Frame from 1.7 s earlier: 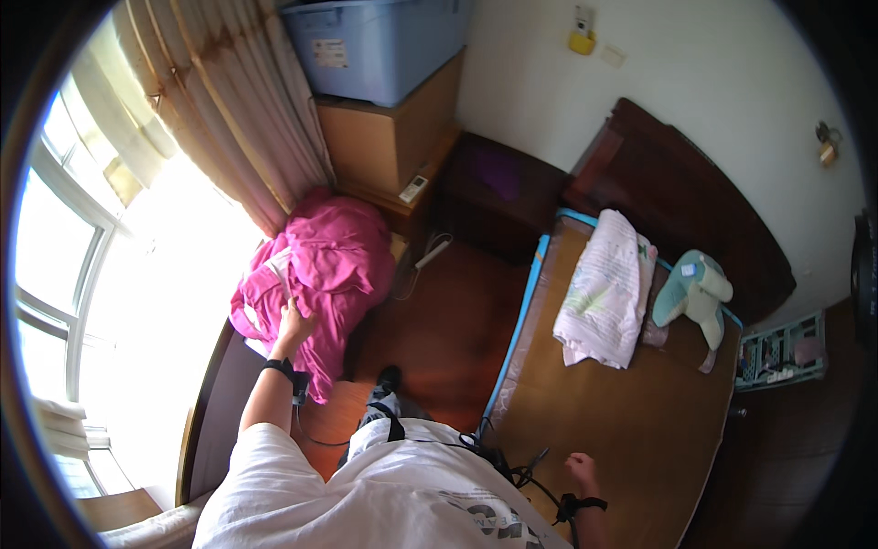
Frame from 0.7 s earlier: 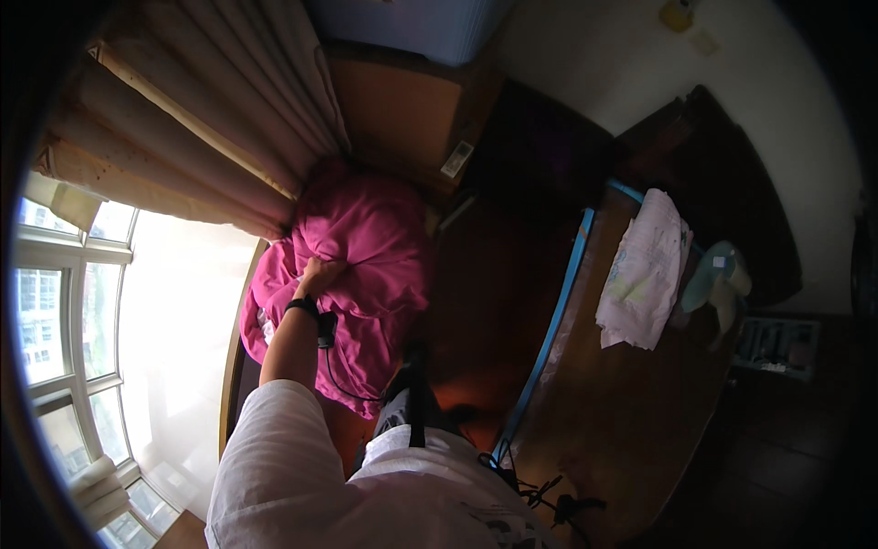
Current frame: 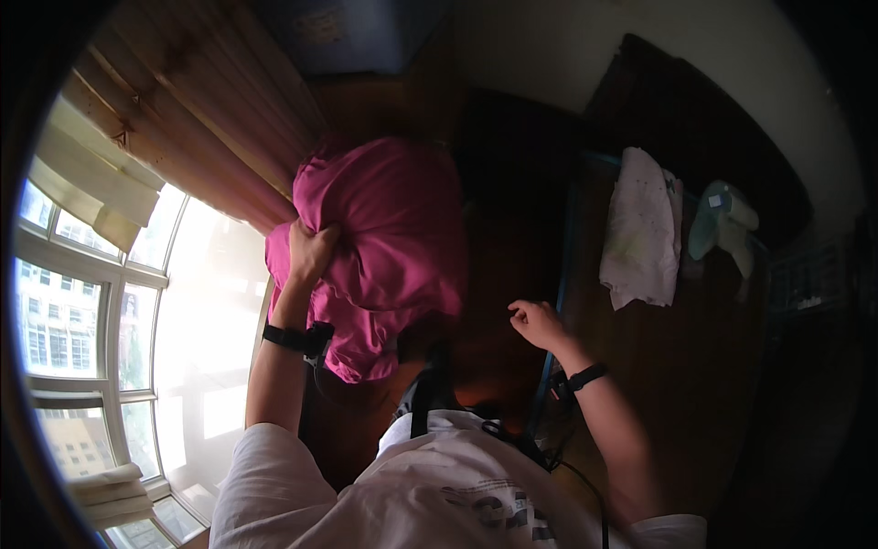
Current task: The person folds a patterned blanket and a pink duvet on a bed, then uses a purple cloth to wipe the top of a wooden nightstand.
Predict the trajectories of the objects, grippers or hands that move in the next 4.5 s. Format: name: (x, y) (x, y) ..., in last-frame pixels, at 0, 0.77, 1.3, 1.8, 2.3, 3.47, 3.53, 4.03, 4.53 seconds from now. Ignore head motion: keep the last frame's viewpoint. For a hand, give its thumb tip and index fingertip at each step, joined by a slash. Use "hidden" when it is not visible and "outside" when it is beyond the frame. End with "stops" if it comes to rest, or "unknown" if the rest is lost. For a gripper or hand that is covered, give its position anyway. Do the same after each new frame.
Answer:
pink duvet with white floral lining: (377, 247) (687, 356) (668, 460) (613, 433) (614, 424) (520, 439) (520, 444) (554, 456) (690, 511)
left hand: (334, 228)/(329, 232) (784, 272)/(767, 290) (696, 500)/(708, 478) (573, 417)/(588, 406) (495, 359)/(498, 335) (504, 338)/(503, 344) (505, 344)/(503, 349) (544, 318)/(537, 324) (660, 327)/(659, 301)
right hand: (516, 318)/(514, 308) (635, 478)/(641, 471) outside (568, 530)/(576, 528) (597, 465)/(628, 454) (546, 502)/(549, 501) (551, 498)/(559, 493) (523, 520)/(523, 520) unknown

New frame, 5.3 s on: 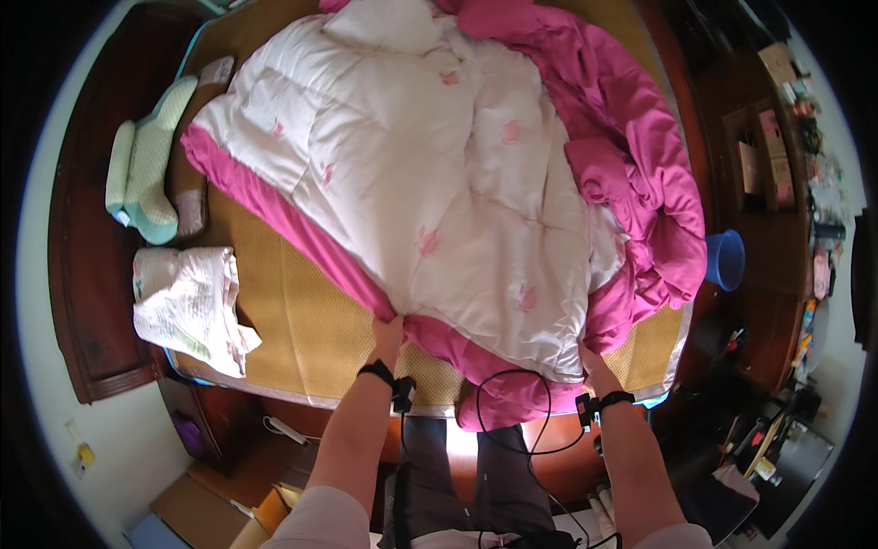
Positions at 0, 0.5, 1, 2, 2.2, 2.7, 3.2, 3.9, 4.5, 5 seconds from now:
pink duvet with white floral lining: (460, 185) (468, 196) (433, 211) (459, 215) (447, 228) (446, 235) (457, 243) (454, 260) (471, 246) (463, 239)
left hand: (400, 309)/(385, 306) (495, 393)/(494, 396) (323, 327)/(327, 334) (314, 346)/(328, 348) (254, 341)/(256, 335) (208, 420)/(213, 424) (354, 393)/(358, 394) (328, 415)/(333, 412) (292, 409)/(311, 402) (327, 430)/(328, 431)
right hand: (573, 339)/(570, 348) (686, 315)/(698, 323) (605, 340)/(586, 347) (596, 349)/(588, 357) (579, 357)/(588, 350) (585, 351)/(569, 349) (524, 366)/(513, 368) (639, 415)/(631, 418) (657, 405)/(648, 405) (646, 378)/(647, 383)

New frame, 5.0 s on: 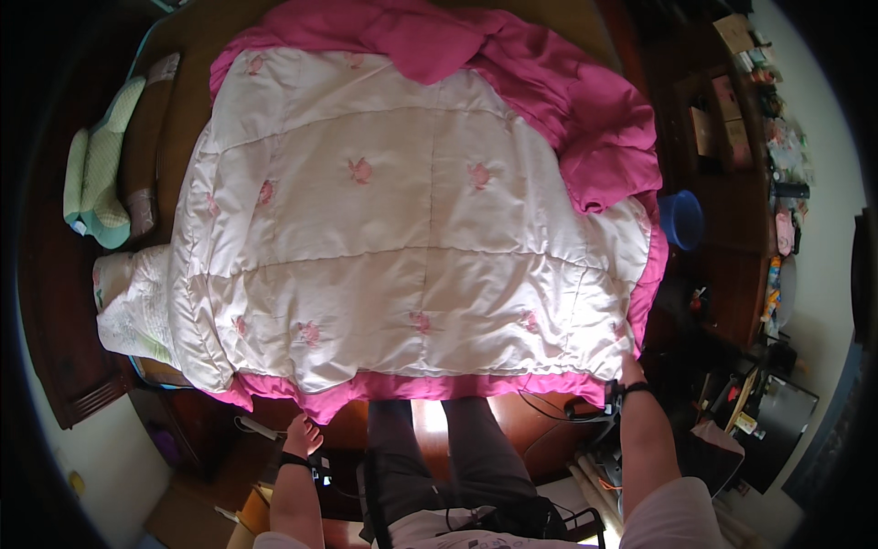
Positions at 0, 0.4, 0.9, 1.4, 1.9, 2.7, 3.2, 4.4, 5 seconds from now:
pink duvet with white floral lining: (418, 213) (406, 200) (425, 185) (407, 212) (392, 202) (327, 218) (324, 238) (303, 201) (326, 217)
left hand: (301, 417)/(304, 418) (299, 414)/(298, 415) (299, 378)/(294, 375) (312, 350)/(306, 345) (329, 355)/(322, 349) (298, 349)/(300, 347) (288, 350)/(292, 348) (206, 254)/(224, 255) (181, 286)/(173, 281)
right hand: (618, 339)/(620, 344) (579, 193)/(577, 203) (763, 208)/(752, 195) (684, 289)/(692, 294) (463, 191)/(469, 166) (410, 115)/(421, 67) (322, 73)/(328, 59) (332, 263)/(336, 255) (512, 192)/(504, 189)

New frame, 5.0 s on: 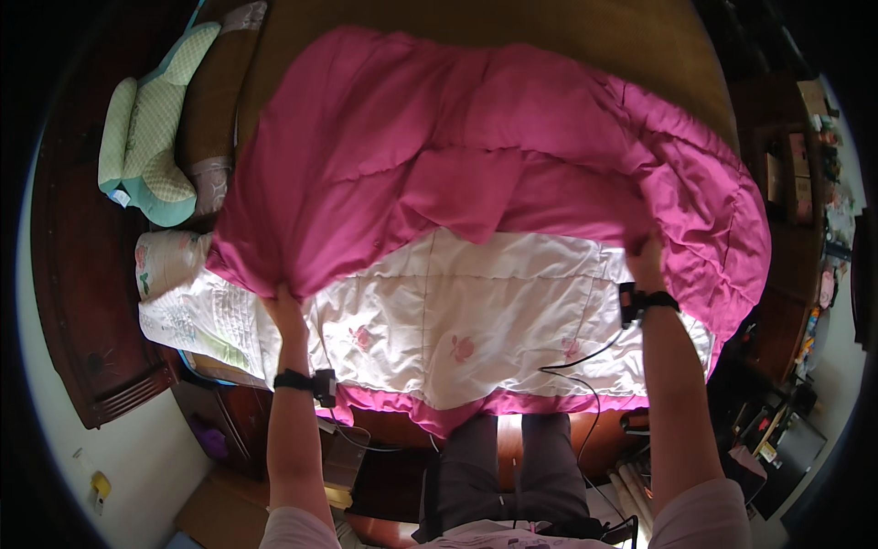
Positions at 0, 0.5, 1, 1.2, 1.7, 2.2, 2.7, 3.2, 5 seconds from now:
pink duvet with white floral lining: (466, 220) (509, 243) (530, 246) (530, 246) (563, 247) (539, 242) (504, 251) (538, 263) (594, 191)
left hand: (285, 281)/(269, 271) (277, 294)/(273, 289) (378, 319)/(379, 323) (431, 333)/(429, 331) (539, 338)/(531, 338) (530, 363)/(524, 360) (462, 391)/(446, 391) (407, 415)/(415, 410) (286, 195)/(254, 175)
right hand: (653, 230)/(644, 225) (651, 259)/(643, 251) (687, 329)/(668, 331) (702, 340)/(691, 339) (731, 321)/(726, 319) (719, 336)/(707, 337) (676, 398)/(654, 399) (729, 426)/(728, 421) (796, 277)/(794, 269)

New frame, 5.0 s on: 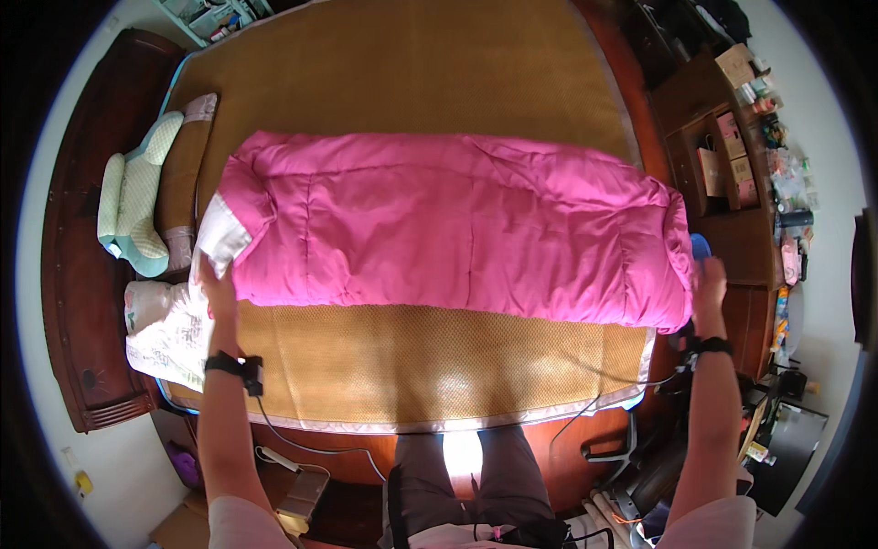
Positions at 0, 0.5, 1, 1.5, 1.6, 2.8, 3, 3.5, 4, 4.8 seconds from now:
pink duvet with white floral lining: (453, 226) (464, 233) (473, 251) (429, 292) (420, 297) (369, 286) (336, 288) (416, 280) (416, 280) (526, 267)
left hand: (210, 257)/(191, 243) (331, 287)/(332, 296) (319, 324)/(326, 326) (291, 353)/(283, 364) (276, 336)/(247, 347) (207, 298)/(220, 294) (150, 323)/(156, 315) (202, 402)/(213, 406) (353, 373)/(355, 374) (387, 368)/(391, 369)
right hand: (718, 255)/(718, 248) (708, 283)/(704, 277) (685, 343)/(682, 347) (601, 332)/(605, 331) (622, 346)/(629, 351) (534, 348)/(530, 348) (507, 330)/(504, 330) (428, 347)/(434, 353) (611, 342)/(595, 355) (679, 316)/(659, 311)

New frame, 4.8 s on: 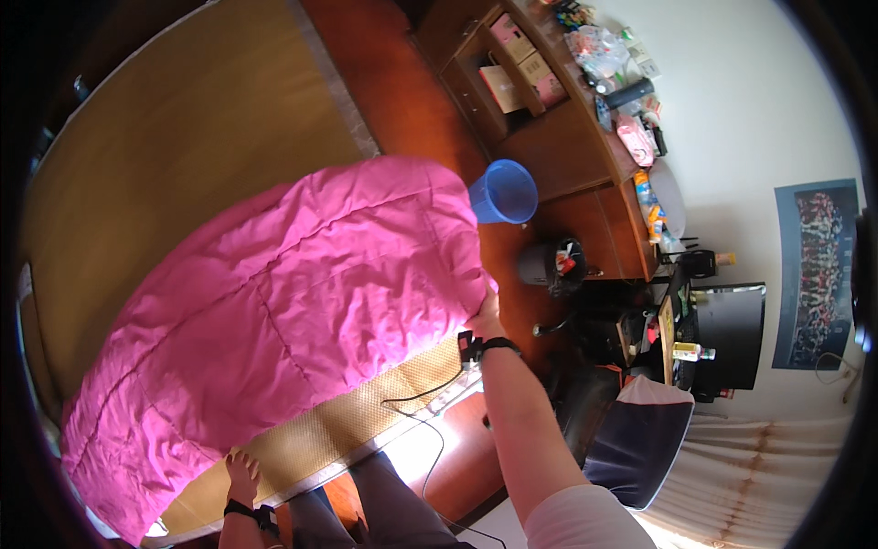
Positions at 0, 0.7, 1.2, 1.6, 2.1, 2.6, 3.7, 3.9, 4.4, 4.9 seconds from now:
pink duvet with white floral lining: (281, 309) (202, 357) (175, 398) (167, 403) (165, 403) (170, 407) (186, 386) (184, 392) (133, 408) (151, 414)
left hand: (235, 452)/(242, 449) (259, 467)/(259, 463) (201, 463)/(204, 464) (214, 424)/(198, 414) (182, 426)/(202, 409) (234, 389)/(214, 377) (238, 405)/(229, 393) (228, 412)/(216, 405) (112, 477)/(104, 464) (170, 468)/(170, 469)
right hand: (494, 276)/(469, 277) (256, 421)/(238, 408) (245, 393)/(250, 359) (217, 378)/(220, 363) (212, 445)/(201, 427) (267, 399)/(265, 369) (262, 437)/(255, 432) (271, 422)/(256, 416) (305, 368)/(315, 354) (232, 385)/(272, 344)

